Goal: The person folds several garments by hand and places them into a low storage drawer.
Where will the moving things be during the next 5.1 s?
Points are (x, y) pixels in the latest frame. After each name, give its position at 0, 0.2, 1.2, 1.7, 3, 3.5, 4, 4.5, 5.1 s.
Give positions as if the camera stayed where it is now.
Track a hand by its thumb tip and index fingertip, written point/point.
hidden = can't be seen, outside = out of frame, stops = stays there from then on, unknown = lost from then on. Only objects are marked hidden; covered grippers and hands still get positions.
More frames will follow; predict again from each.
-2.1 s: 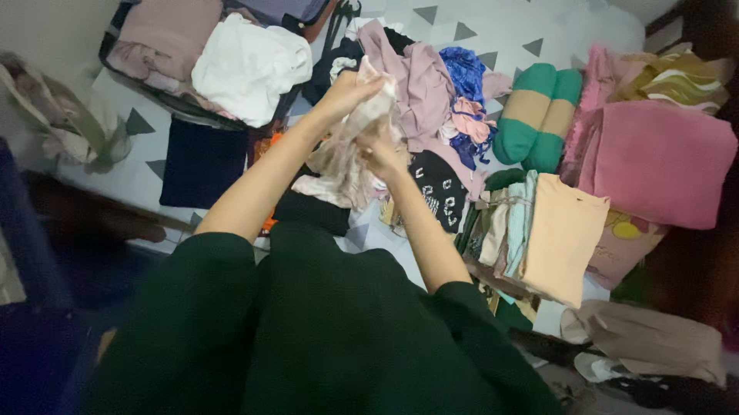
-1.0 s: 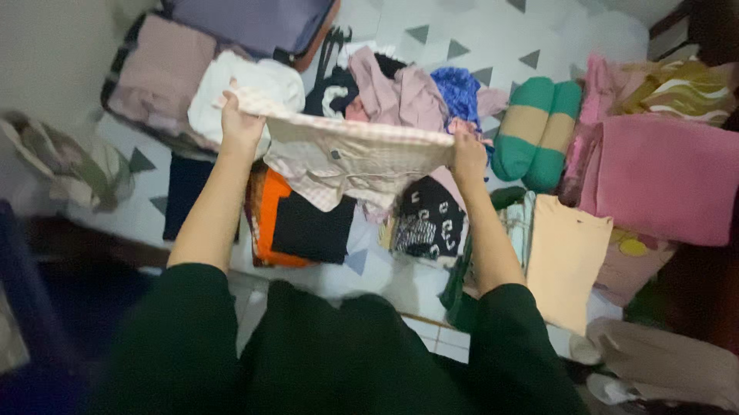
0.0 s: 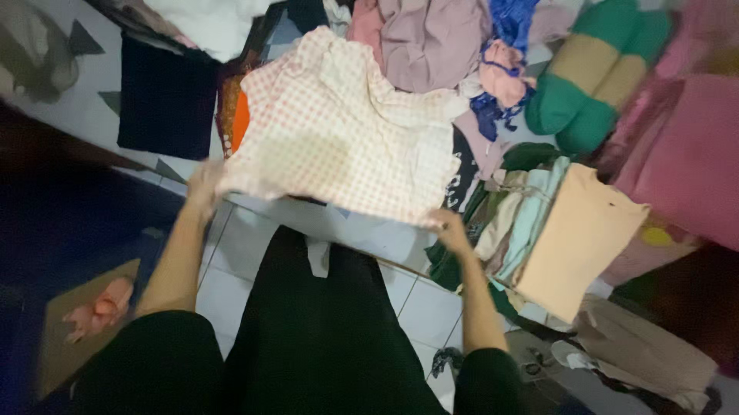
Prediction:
pink and white checkered shirt: (346, 136) (352, 106) (351, 133) (346, 125) (340, 119) (354, 126) (359, 119) (365, 115) (340, 131)
left hand: (225, 163)/(223, 160) (245, 87)/(244, 80) (239, 136)/(237, 141) (292, 124)/(294, 110) (273, 145)/(275, 136) (333, 70)/(316, 47) (284, 52)/(276, 45) (298, 40)/(289, 28) (269, 100)/(267, 95)
right hand: (430, 224)/(429, 213) (454, 173)/(457, 166) (451, 208)/(453, 207) (383, 160)/(379, 148) (310, 158)/(308, 145) (416, 112)/(420, 100) (452, 124)/(453, 123) (463, 110)/(465, 108) (423, 157)/(428, 140)

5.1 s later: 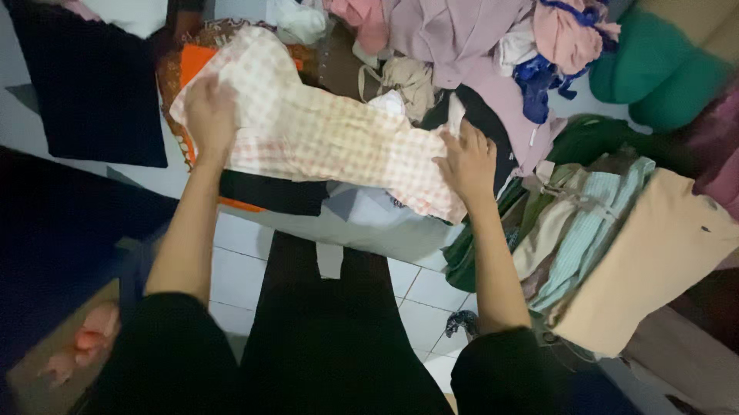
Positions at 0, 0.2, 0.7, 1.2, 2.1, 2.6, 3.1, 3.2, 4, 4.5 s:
pink and white checkered shirt: (323, 133) (325, 140) (334, 138) (340, 132) (336, 133) (283, 114) (275, 116) (271, 111) (271, 105) (288, 116)
left hand: (221, 92)/(217, 83) (240, 65)/(229, 63) (211, 55)/(209, 50) (265, 97)/(250, 63) (445, 192)/(457, 164) (279, 132)/(295, 123) (215, 144)/(196, 123) (232, 145)/(207, 121) (237, 107)/(268, 93) (256, 169)/(264, 143)
right hand: (439, 163)/(447, 140) (450, 159)/(451, 148) (478, 165)/(482, 160) (509, 163)/(507, 163) (460, 203)/(456, 197) (425, 179)/(424, 176) (340, 139)/(355, 135) (332, 138)/(339, 130) (235, 211)/(213, 177) (272, 222)/(275, 188)

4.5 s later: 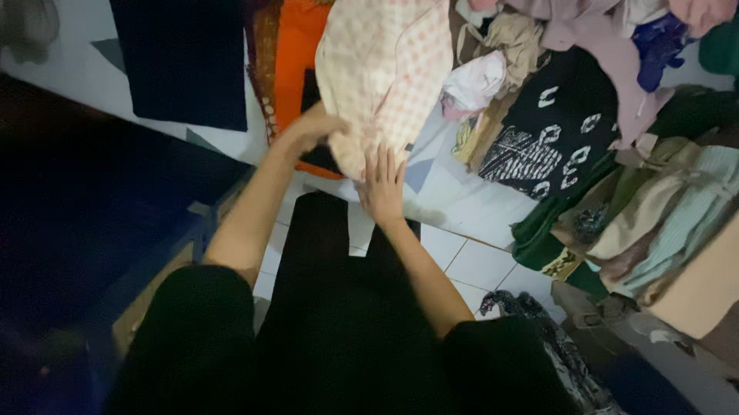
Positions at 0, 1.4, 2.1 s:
pink and white checkered shirt: (383, 75) (367, 75) (383, 49)
folded black garment: (318, 110) (307, 148) (327, 124)
left hand: (346, 131)/(351, 105) (313, 92)/(340, 79) (307, 143)/(325, 139)
right hand: (358, 187)/(367, 151) (376, 186)/(350, 156) (388, 120)/(393, 94)

